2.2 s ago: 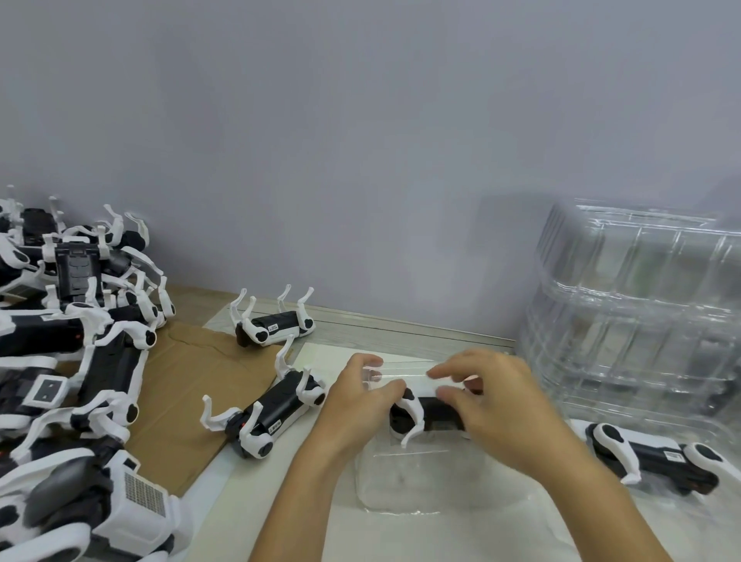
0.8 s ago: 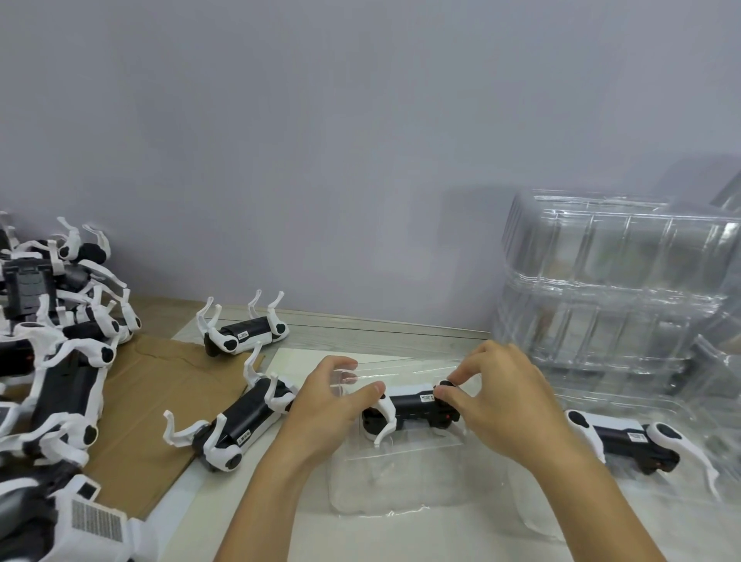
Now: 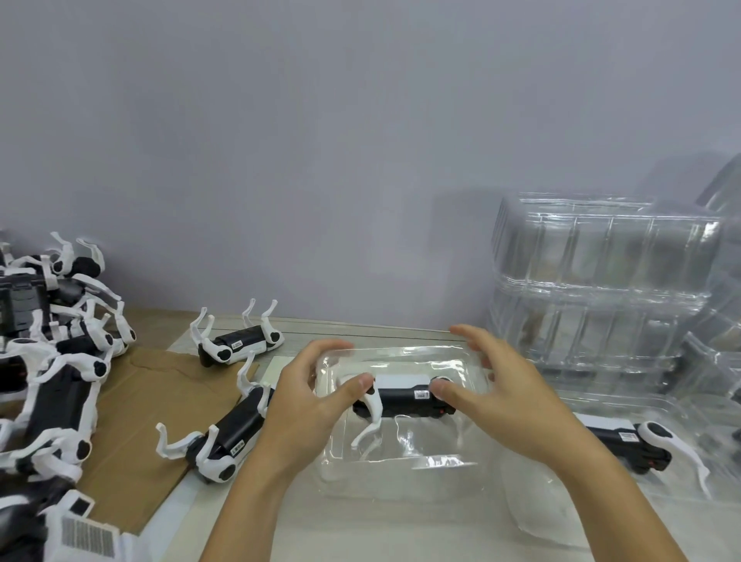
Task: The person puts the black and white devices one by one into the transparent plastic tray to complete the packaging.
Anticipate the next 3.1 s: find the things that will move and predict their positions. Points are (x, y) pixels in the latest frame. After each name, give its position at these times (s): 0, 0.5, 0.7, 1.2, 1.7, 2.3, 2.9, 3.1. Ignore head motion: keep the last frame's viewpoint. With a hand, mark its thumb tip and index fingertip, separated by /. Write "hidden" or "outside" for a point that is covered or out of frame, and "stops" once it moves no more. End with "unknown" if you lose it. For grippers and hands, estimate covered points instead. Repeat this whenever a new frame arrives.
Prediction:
black and white robot dog: (403, 400) (405, 412) (406, 413) (380, 419) (398, 417) (408, 417) (412, 373) (401, 369)
clear plastic tray: (403, 419) (400, 426) (401, 428) (369, 458) (401, 453) (424, 449) (419, 385) (415, 389)
left hand: (375, 375)/(356, 347) (375, 382)/(364, 353) (368, 375)/(364, 353) (342, 372)/(358, 364) (350, 365)/(352, 344) (441, 475)/(405, 350) (448, 450)/(414, 329) (428, 458)/(404, 357)
right hand: (431, 382)/(443, 325) (412, 392)/(418, 345) (409, 384)/(413, 349) (356, 410)/(357, 407) (402, 374)/(389, 362) (439, 367)/(433, 340) (457, 338)/(443, 367) (448, 337)/(436, 361)

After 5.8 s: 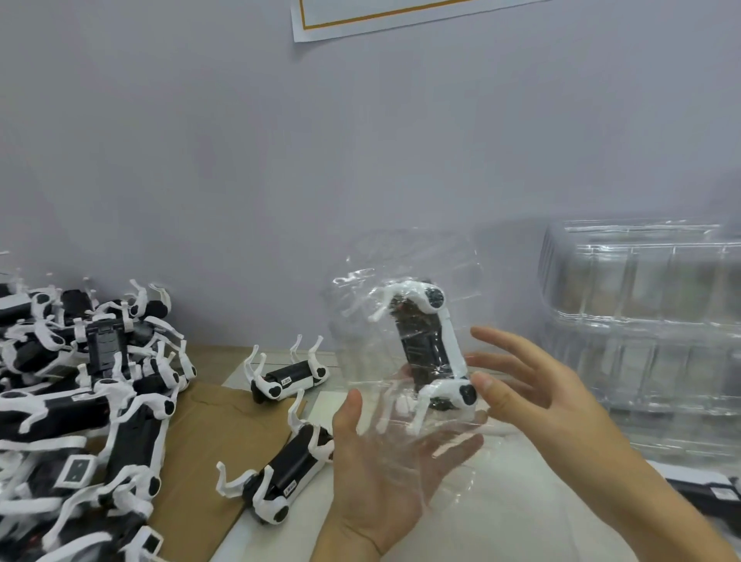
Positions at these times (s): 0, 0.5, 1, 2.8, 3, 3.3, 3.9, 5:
black and white robot dog: (426, 345) (432, 405) (500, 467) hidden (699, 484) stops
clear plastic tray: (408, 359) (438, 415) (502, 480) hidden (707, 517) stops
stack of clear plastic trays: (648, 276) (648, 276) (648, 276) (648, 276) (648, 276) (648, 276) (675, 276) (677, 285)
left hand: (387, 384)/(439, 361) (418, 474)/(412, 386) (486, 461)/(441, 378) unknown
right hand: (478, 382)/(468, 331) (594, 362)/(559, 346) (577, 366)/(550, 346) (583, 364)/(552, 346) (626, 355)/(602, 350) (664, 329)/(636, 338) (689, 302)/(662, 312) (684, 321)/(671, 320)

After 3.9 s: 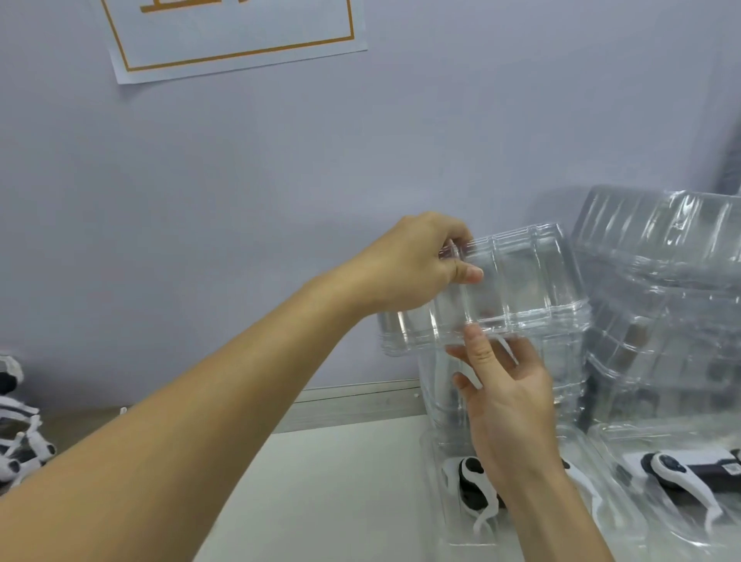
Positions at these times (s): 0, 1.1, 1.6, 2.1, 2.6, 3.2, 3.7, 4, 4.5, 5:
stack of clear plastic trays: (489, 292) (486, 302) (491, 309) (493, 298) (501, 293) (503, 285) (484, 290) (472, 290) stops
clear plastic tray: hidden (492, 275) (479, 193) (269, 391) (242, 415) (225, 437) (242, 427) (251, 428) (280, 498) outside
left hand: (482, 269)/(470, 256) (479, 262)/(473, 268) (426, 180)/(431, 189) (242, 376)/(254, 362) (307, 448)/(247, 390) (231, 438)/(232, 402) (270, 436)/(227, 385) (302, 468)/(264, 378) (336, 515)/(325, 444) (265, 464)/(258, 416)
right hand: (473, 325)/(471, 330) (480, 338)/(470, 339) (488, 341)/(484, 341) (488, 325)/(471, 347) (490, 322)/(465, 376) (492, 329)/(470, 352) (472, 333)/(461, 362) (408, 340)/(393, 360) (355, 436)/(350, 416) (344, 441)/(349, 427)

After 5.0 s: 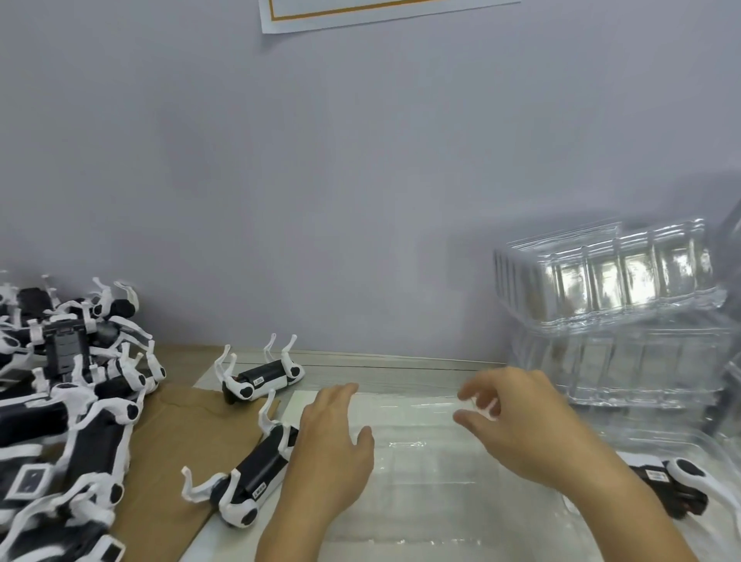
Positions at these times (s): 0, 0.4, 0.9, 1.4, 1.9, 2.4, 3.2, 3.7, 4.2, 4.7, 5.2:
clear plastic tray: (417, 475) (417, 475) (417, 475) (417, 475) (417, 475) (417, 475) (417, 475) (417, 475) (417, 475) (417, 475) (421, 522)
black and white robot dog: (257, 470) (257, 470) (257, 470) (268, 445) (352, 356) (422, 346) (418, 393) (406, 386) (413, 393) (433, 404) (414, 432)
left hand: (366, 416)/(358, 371) (388, 418)/(368, 389) (344, 386)/(339, 375) (260, 463)/(265, 420) (371, 365)/(328, 329) (415, 361)/(386, 325) (364, 374)/(371, 349) (366, 386)/(371, 357) (395, 373)/(387, 368) (362, 429)/(382, 419) (371, 436)/(391, 432)
right hand: (451, 407)/(453, 395) (412, 426)/(415, 381) (417, 437)/(424, 413) (426, 444)/(434, 424) (410, 391)/(406, 358) (427, 371)/(414, 353) (447, 397)/(421, 381) (423, 404)/(416, 365) (417, 418)/(404, 381) (437, 418)/(433, 397) (418, 444)/(416, 425)

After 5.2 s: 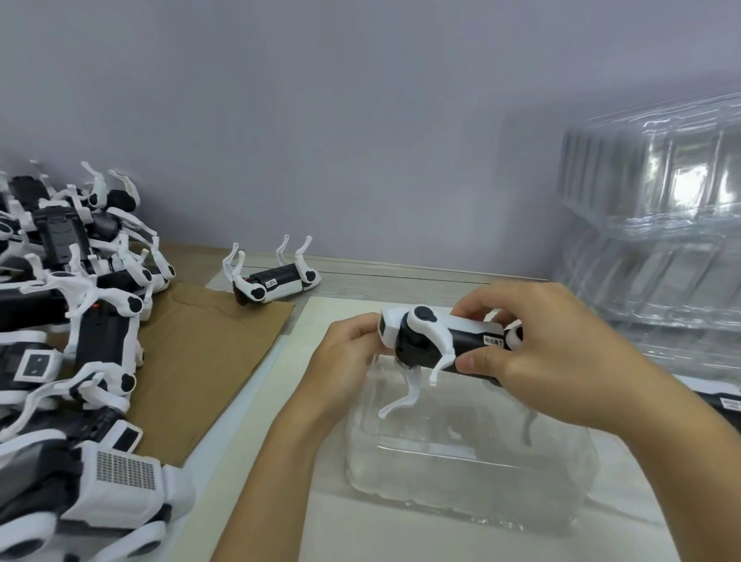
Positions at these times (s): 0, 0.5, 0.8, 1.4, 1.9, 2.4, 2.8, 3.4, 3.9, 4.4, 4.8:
black and white robot dog: (452, 341) (454, 357) (452, 364) (451, 362) (451, 359) (449, 362) (457, 361) (454, 371) (456, 380) (428, 383) (447, 381)
left hand: (395, 343)/(418, 342) (383, 334)/(409, 339) (381, 334)/(411, 336) (385, 331)/(412, 336) (380, 330)/(408, 333) (377, 332)/(408, 333) (386, 330)/(419, 331) stops
right hand: (451, 355)/(451, 334) (466, 369)/(460, 350) (467, 375)/(461, 353) (451, 373)/(448, 363) (448, 373)/(447, 350) (444, 378)/(441, 352) (454, 374)/(450, 341) (459, 388)/(443, 355) (440, 357)/(435, 322) (405, 370)/(401, 363) (424, 386)/(415, 352)

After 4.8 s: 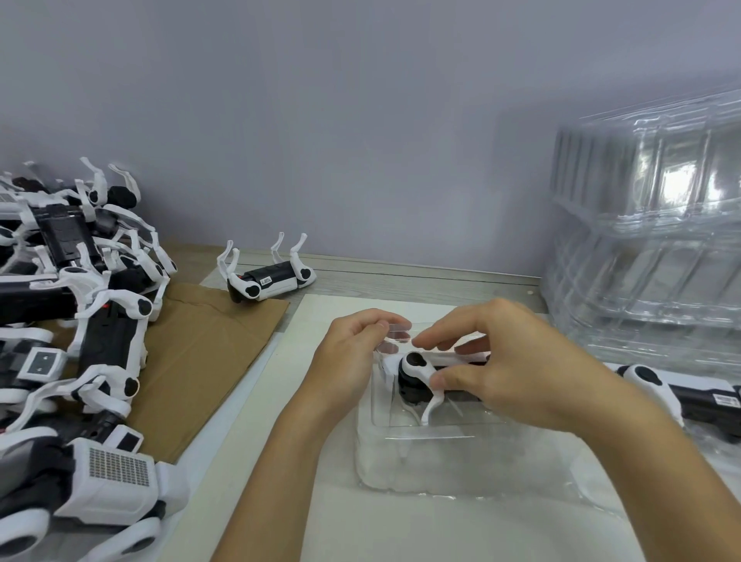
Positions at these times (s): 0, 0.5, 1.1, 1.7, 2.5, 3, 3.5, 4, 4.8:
clear plastic tray: (461, 424) (456, 426) (461, 415) (460, 414) (452, 428) (452, 427) (455, 400) (452, 395) (439, 370)
black and white robot dog: (440, 377) (435, 376) (457, 378) (458, 378) (430, 375) (430, 375) (449, 366) (443, 363) (436, 343)
left hand: (377, 324)/(410, 330) (378, 323)/(410, 328) (377, 325)/(409, 328) (379, 324)/(410, 329) (385, 325)/(409, 331) (392, 336)/(408, 326) (394, 326)/(405, 309) (385, 325)/(403, 307) (375, 310)/(389, 287)
right hand: (418, 381)/(409, 348) (408, 405)/(405, 357) (502, 368)/(505, 345) (484, 380)/(499, 364) (400, 368)/(406, 350) (400, 372)/(406, 361) (457, 349)/(457, 292) (455, 337)/(454, 290) (464, 313)/(466, 276)

